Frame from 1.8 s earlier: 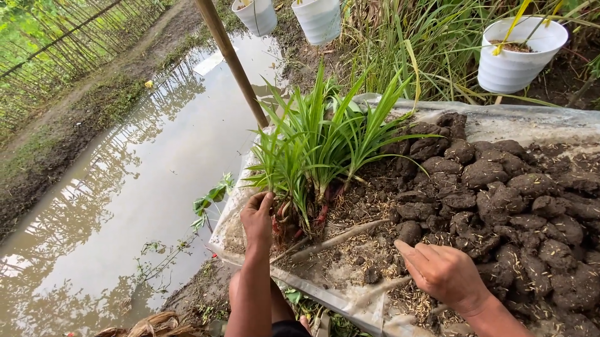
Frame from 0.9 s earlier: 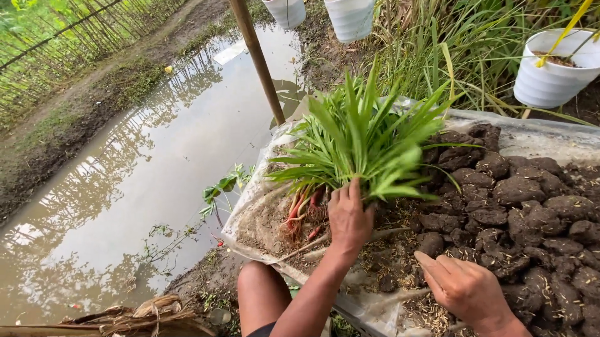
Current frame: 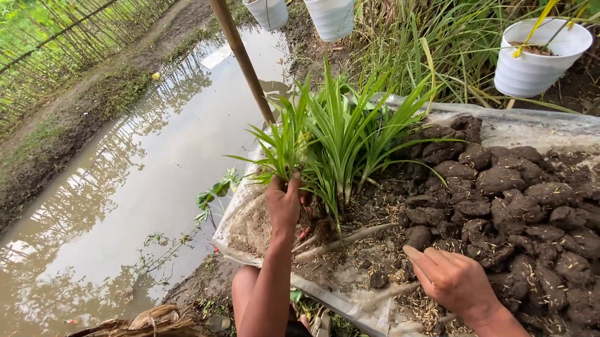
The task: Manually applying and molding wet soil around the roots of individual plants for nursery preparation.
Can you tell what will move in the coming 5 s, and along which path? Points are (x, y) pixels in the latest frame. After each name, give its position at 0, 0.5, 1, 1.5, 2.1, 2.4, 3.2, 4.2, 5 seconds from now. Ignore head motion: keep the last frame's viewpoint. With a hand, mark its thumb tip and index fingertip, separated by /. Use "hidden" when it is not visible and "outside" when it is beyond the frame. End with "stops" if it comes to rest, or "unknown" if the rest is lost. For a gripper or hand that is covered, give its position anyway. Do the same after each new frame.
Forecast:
bunch of green leafy seedlings: (328, 145) (335, 144) (329, 138) (315, 125) (367, 138) (365, 136) (367, 135) (362, 142) (362, 142)
left hand: (298, 177)/(296, 180) (358, 193)/(313, 164) (333, 188)/(304, 158) (324, 171)/(313, 169) (370, 180)/(345, 151) (355, 177)/(333, 154) (353, 167)/(340, 152) (274, 187)/(273, 191) (281, 204)/(278, 203)

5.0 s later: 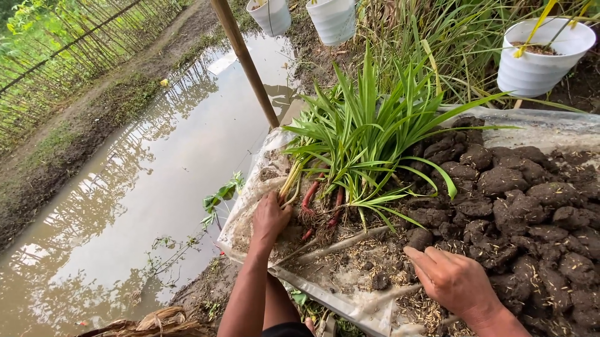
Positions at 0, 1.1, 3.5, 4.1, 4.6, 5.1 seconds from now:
red stem cutting with root bulb: (307, 203) (284, 188) (313, 181) (308, 183) (299, 183) (303, 202)
left hand: (285, 205)/(282, 204) (286, 191)/(290, 181) (325, 190)/(316, 182) (321, 194)/(314, 187) (305, 183)/(301, 178) (348, 162)/(339, 155)

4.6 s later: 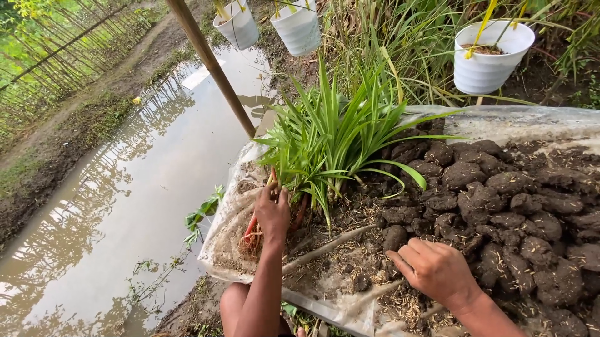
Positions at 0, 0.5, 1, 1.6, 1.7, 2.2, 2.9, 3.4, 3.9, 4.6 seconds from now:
bunch of green leafy seedlings: (328, 145) (326, 147) (316, 151) (330, 152) stops
red stem cutting with root bulb: (274, 189) (274, 210) stops
single long-leaved pandan seedling: hidden (335, 142) (335, 142) (336, 144) (335, 143) (308, 139) (418, 159) (375, 148) (363, 154) (363, 153)
lump of wet dark soil: hidden hidden hidden hidden hidden hidden hidden hidden (578, 177) (550, 172)
left hand: (283, 189)/(278, 184) (322, 164)/(313, 159) (293, 165)/(287, 156) (336, 182)/(324, 176) (335, 185)/(329, 179) (321, 191)/(320, 185) (405, 224)/(411, 206) (394, 200)/(398, 204) (372, 192)/(376, 192) (372, 193)/(373, 199)
right hand: (396, 252)/(407, 263) (398, 253)/(409, 263) (398, 253)/(409, 263) (396, 253)/(406, 262) (396, 253)/(405, 262) (395, 255)/(407, 263) (406, 249)/(406, 234) (402, 256)/(406, 242) (568, 179)/(574, 160) (551, 184)/(565, 159)

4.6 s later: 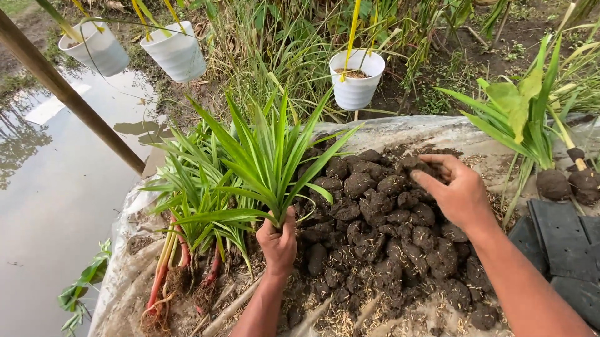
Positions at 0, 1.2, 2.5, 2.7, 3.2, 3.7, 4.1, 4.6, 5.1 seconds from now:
lump of wet dark soil: (415, 168) (418, 230) (382, 245) (372, 236) (354, 242) (355, 253) (350, 255) (347, 260) (354, 261)
right hand: (418, 178)/(422, 157) (428, 248)/(421, 230) (378, 226)/(372, 237) (358, 222)/(371, 250) (351, 228)/(335, 228) (341, 252)/(345, 265) (347, 241)/(342, 258) (338, 248)/(335, 249) (347, 247)/(326, 230)

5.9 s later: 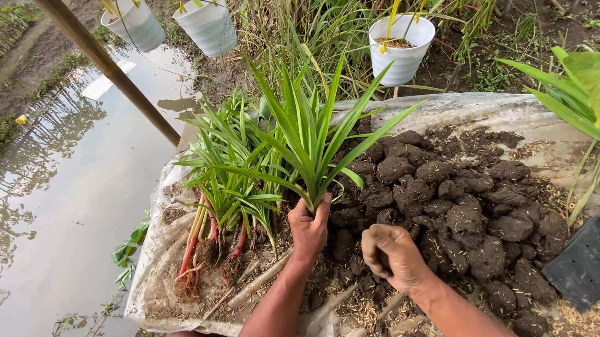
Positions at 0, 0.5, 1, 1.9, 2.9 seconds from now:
lump of wet dark soil: (382, 255) (365, 248) (386, 247) (361, 246) (372, 242)
right hand: (371, 235)/(371, 251) (363, 237)/(346, 228) (381, 221)/(371, 241) (360, 241)/(351, 213) (369, 223)/(363, 223)

